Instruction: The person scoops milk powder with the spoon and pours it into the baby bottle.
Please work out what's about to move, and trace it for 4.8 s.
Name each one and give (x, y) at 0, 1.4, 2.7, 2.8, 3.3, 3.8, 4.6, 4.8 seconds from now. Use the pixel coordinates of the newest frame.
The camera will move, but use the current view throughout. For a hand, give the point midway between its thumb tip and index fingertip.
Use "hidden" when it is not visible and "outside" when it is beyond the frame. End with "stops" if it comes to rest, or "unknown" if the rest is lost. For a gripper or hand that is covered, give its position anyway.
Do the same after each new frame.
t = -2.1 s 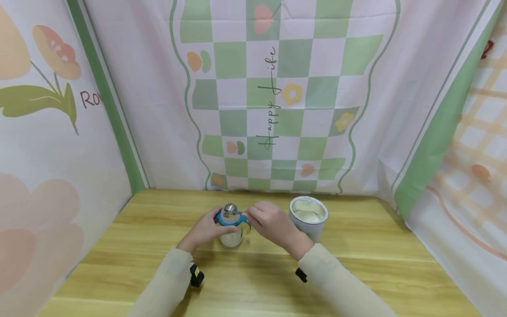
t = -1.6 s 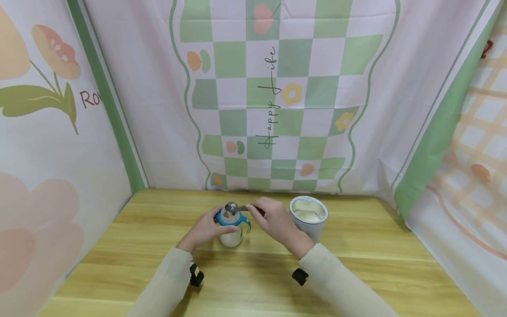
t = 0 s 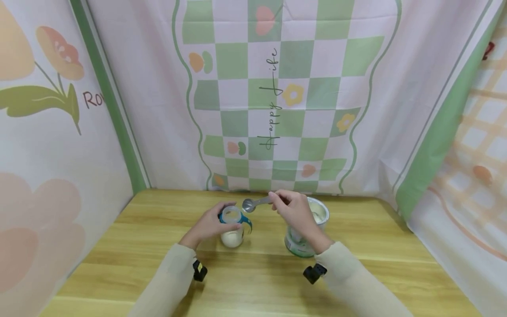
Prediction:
metal measuring spoon: (258, 203) (305, 195) (318, 210) (318, 210) (315, 211) (312, 212) (307, 212) (305, 213)
left hand: (249, 213) (277, 204) (312, 210) (312, 209) (316, 209) (319, 211) stops
right hand: (280, 199) (330, 187) (336, 208) (336, 208) (335, 208) (331, 209) (322, 213) (320, 214)

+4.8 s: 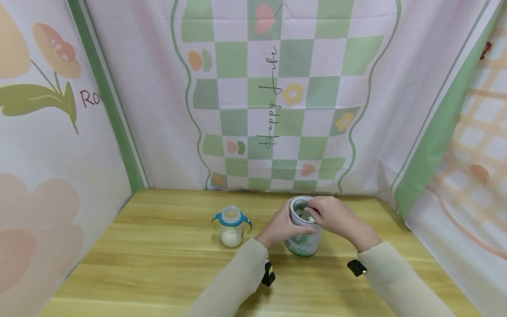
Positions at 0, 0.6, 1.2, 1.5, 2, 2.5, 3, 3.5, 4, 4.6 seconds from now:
metal measuring spoon: (305, 212) (302, 213) (307, 213) (309, 211) (312, 208) (316, 207) (315, 206) (316, 205) (316, 204) (317, 201)
right hand: (320, 213) (318, 215) (324, 210) (331, 208) (333, 204) (338, 204) (338, 204) (342, 201) stops

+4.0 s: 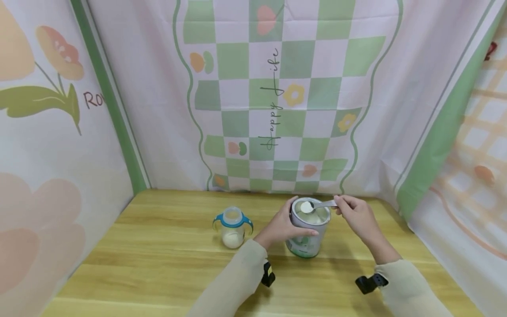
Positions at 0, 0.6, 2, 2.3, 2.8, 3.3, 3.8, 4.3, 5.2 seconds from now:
metal measuring spoon: (318, 205) (319, 202) (284, 197) (273, 196) (259, 198) (249, 201) (245, 202) (242, 206) (241, 214)
left hand: (317, 212) (314, 209) (278, 198) (266, 197) (251, 201) (244, 212) (246, 216) stops
right hand: (344, 201) (346, 200) (309, 193) (297, 193) (283, 194) (272, 197) (267, 198) (263, 202) (259, 216)

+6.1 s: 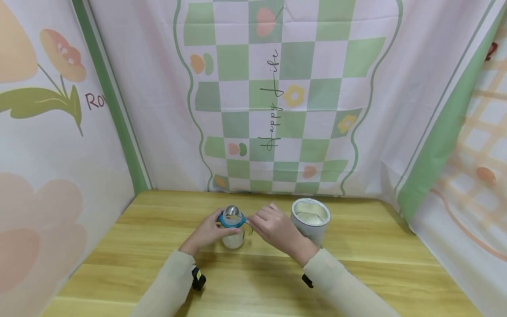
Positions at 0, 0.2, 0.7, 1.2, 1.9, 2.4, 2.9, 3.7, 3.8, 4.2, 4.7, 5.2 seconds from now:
metal measuring spoon: (240, 216) (240, 216) (240, 213) (243, 208) (249, 205) (256, 202) (268, 199) (291, 198) (296, 198) (312, 199) (319, 209) (314, 211)
left hand: (245, 218) (246, 218) (246, 218) (246, 218) (246, 219) (246, 218) (249, 208) (273, 200) (277, 200) (296, 206) (307, 214) (315, 212)
right hand: (259, 222) (259, 222) (260, 220) (264, 211) (271, 204) (280, 200) (293, 197) (316, 195) (320, 195) (336, 197) (339, 206) (330, 208)

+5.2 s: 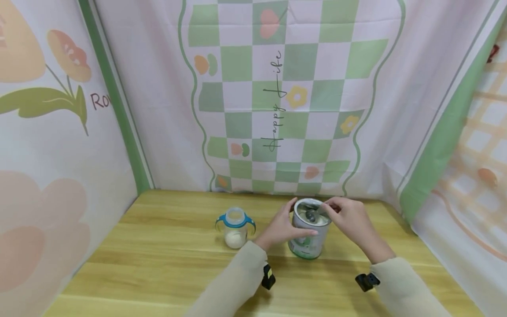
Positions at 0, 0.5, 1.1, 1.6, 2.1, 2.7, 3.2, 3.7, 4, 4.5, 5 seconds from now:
metal measuring spoon: (316, 211) (312, 213) (309, 213) (305, 215) (304, 215) (313, 215) (316, 213) (320, 207) stops
right hand: (332, 208) (328, 209) (322, 213) (316, 217) (318, 218) (330, 209) (338, 205) (346, 202) stops

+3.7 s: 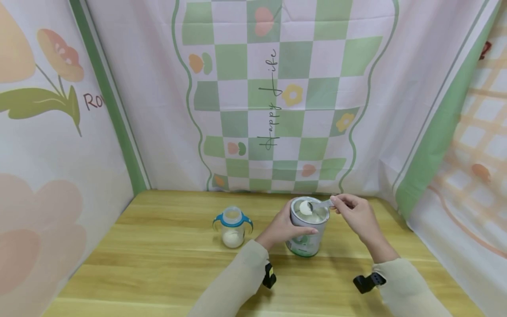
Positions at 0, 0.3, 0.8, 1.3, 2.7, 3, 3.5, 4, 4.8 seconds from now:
metal measuring spoon: (317, 205) (318, 205) (317, 205) (318, 203) (297, 197) (288, 196) (272, 196) (258, 198) (246, 202)
left hand: (319, 213) (319, 212) (319, 211) (315, 208) (290, 200) (279, 198) (261, 198) (245, 206) (245, 215)
right hand: (342, 200) (343, 200) (341, 200) (343, 198) (321, 191) (312, 189) (295, 189) (280, 190) (267, 194)

